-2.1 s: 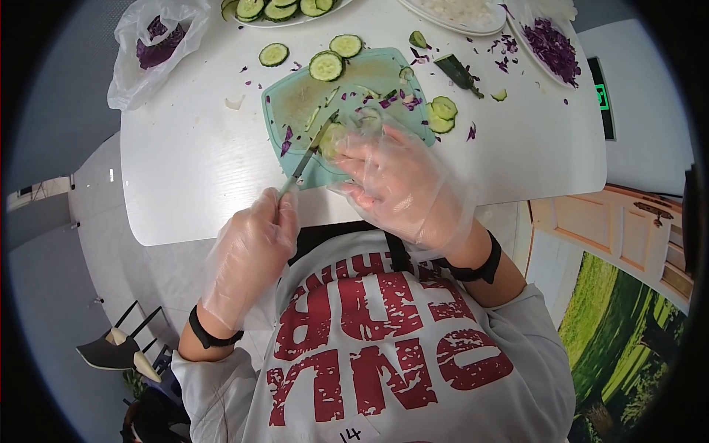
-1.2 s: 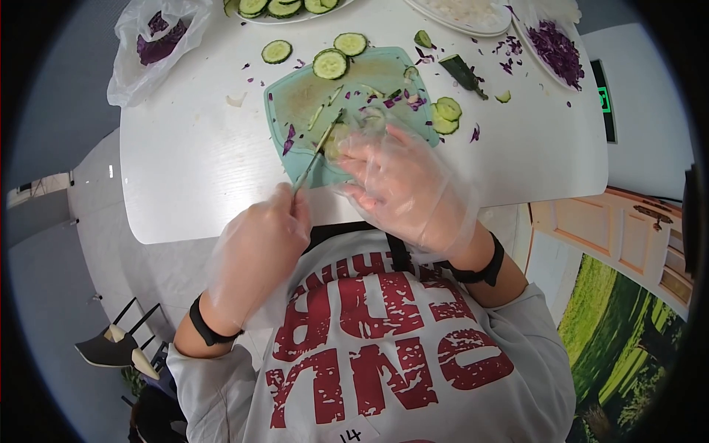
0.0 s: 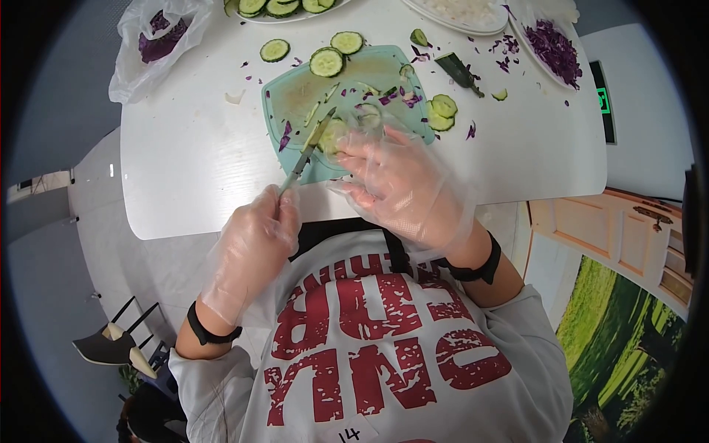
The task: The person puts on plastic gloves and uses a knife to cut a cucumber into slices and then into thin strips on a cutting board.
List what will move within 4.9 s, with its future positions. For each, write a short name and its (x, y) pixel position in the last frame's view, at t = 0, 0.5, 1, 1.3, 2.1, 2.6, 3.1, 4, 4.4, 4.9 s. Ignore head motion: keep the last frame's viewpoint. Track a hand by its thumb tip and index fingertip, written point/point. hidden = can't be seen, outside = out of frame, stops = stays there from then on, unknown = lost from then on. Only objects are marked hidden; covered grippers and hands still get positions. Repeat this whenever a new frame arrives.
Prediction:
small knife with teal handle: (305, 156) (308, 159) (313, 148) (289, 148) (309, 160) (304, 157) (306, 161) (303, 161) (304, 161) (292, 145)
bunch of thin cucumber strips: hidden hidden hidden (298, 122) (320, 136) (313, 133) (314, 137) (308, 140) (308, 140) (304, 116)
left hand: (287, 196)/(280, 213) (290, 196)/(279, 213) (300, 179)/(285, 195) (275, 187)/(268, 202) (295, 197)/(285, 217) (292, 198)/(282, 218) (294, 202)/(283, 223) (286, 205)/(278, 222) (286, 201)/(278, 216) (282, 177)/(273, 195)

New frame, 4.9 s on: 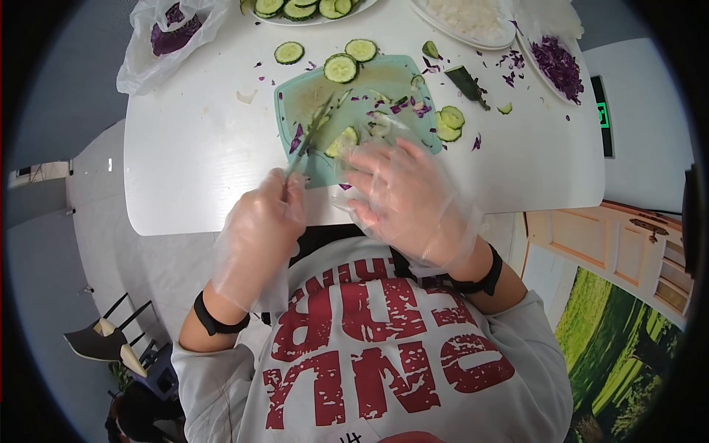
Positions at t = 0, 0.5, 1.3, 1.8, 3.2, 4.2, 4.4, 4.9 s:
small knife with teal handle: (304, 147) (300, 147) (297, 49) outside (320, 156) (317, 157) (318, 157) (324, 157)
bunch of thin cucumber strips: (317, 120) (317, 120) (331, 41) outside stops
left hand: (293, 179)/(282, 197) (276, 182)/(267, 180) (262, 83)/(250, 73) (275, 9)/(264, 1) (286, 191)/(280, 193) (288, 198)/(284, 202) (287, 197)/(283, 202) (297, 199)/(285, 207)
right hand: (357, 205)/(352, 182) (387, 181)/(373, 144) (339, 40)/(329, 30) outside (379, 201)/(362, 167) (367, 198)/(350, 159) (368, 200)/(352, 162) (366, 186)/(355, 152)

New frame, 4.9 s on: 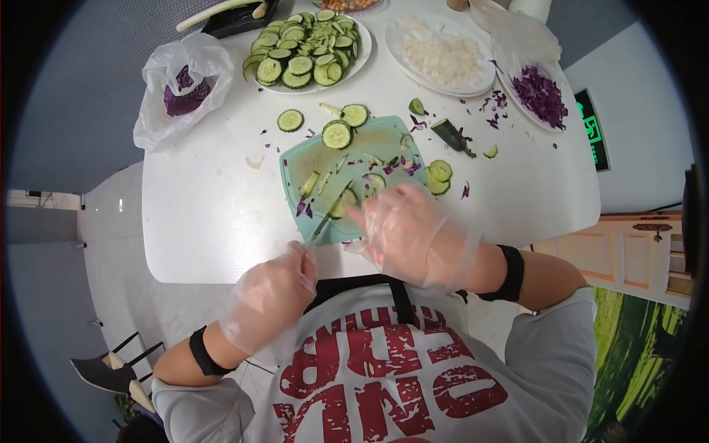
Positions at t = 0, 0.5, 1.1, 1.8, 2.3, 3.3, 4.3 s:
small knife with teal handle: (327, 218) (330, 207) (313, 198) (307, 203) (310, 198) (304, 220) (305, 227)
stack of cucumber slices: (345, 204) (343, 203) (329, 196) (329, 196) (329, 196) (340, 209) (341, 210)
left hand: (304, 256)/(295, 263) (313, 240)/(299, 248) (294, 227)/(287, 217) (285, 232)/(279, 234) (285, 231)/(274, 240) (284, 255)/(281, 270) (286, 259)/(291, 264)
right hand: (364, 242)/(353, 213) (368, 242)/(355, 210) (392, 185)/(381, 162) (376, 232)/(359, 205) (368, 249)/(346, 213) (376, 254)/(361, 215) (368, 259)/(352, 225)

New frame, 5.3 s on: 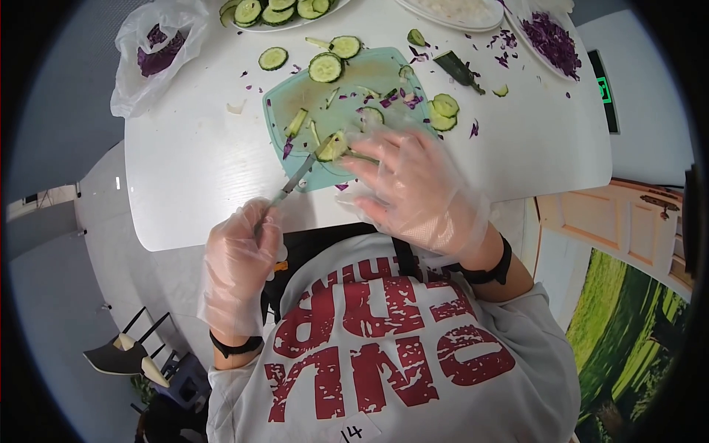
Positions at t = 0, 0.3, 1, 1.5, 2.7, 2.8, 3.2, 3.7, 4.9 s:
small knife with teal handle: (299, 173) (300, 173) (299, 173) (300, 167) (288, 176) (286, 176) (288, 176) (285, 162) (301, 199)
stack of cucumber slices: (332, 146) (332, 146) (332, 146) (332, 146) (318, 144) (317, 144) (313, 145) (313, 145) (348, 145)
left hand: (270, 220)/(272, 214) (269, 214)/(270, 208) (266, 213)/(269, 208) (270, 211)/(270, 206) (268, 223)/(270, 222) (267, 223)/(269, 221) (266, 221)/(268, 218) (268, 198)/(265, 203) (289, 227)/(287, 223)
right hand: (365, 200)/(346, 162) (361, 199)/(350, 166) (362, 199)/(351, 166) (362, 200)/(345, 162) (353, 207)/(342, 165) (351, 204)/(332, 162) (346, 199)/(330, 158) (345, 195)/(332, 158) (368, 190)/(360, 152)

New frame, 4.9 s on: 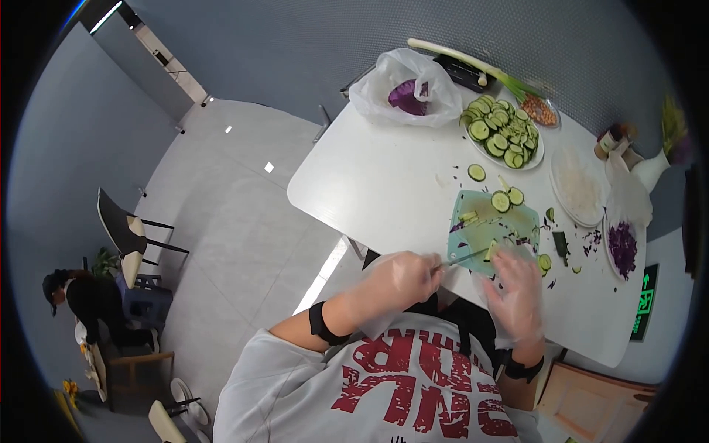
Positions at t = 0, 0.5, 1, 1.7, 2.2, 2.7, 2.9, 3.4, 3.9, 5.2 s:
small knife with teal handle: (456, 261) (461, 258) (451, 266) (453, 272) (436, 284) (443, 278) (450, 263) (460, 247) (461, 248) (468, 248)
left hand: (439, 271)/(434, 270) (443, 269)/(433, 271) (433, 279)/(424, 282) (436, 281)/(425, 284) (421, 291)/(411, 302) (427, 290)/(417, 297) (432, 280)/(423, 288) (440, 261)/(433, 265) (442, 259)/(434, 269) (446, 267)/(439, 269)

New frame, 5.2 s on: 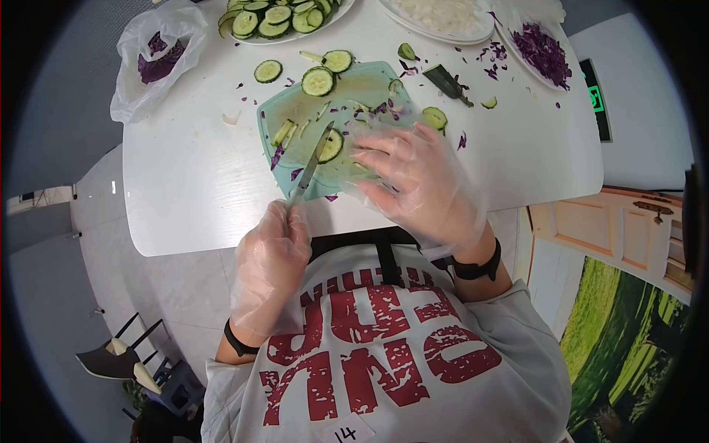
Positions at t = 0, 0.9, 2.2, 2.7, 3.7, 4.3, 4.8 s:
small knife with teal handle: (309, 169) (310, 167) (297, 167) (304, 165) (319, 193) (286, 191) (291, 165)
left hand: (295, 214)/(290, 221) (298, 200)/(287, 211) (277, 206)/(271, 219) (289, 202)/(280, 218) (300, 218)/(297, 207) (281, 209)/(280, 200) (282, 197)/(281, 194)
right hand: (369, 186)/(361, 159) (364, 186)/(358, 157) (354, 184)/(350, 145) (361, 178)/(354, 145) (380, 163)/(362, 144) (404, 138)/(398, 117) (372, 171)/(366, 130)

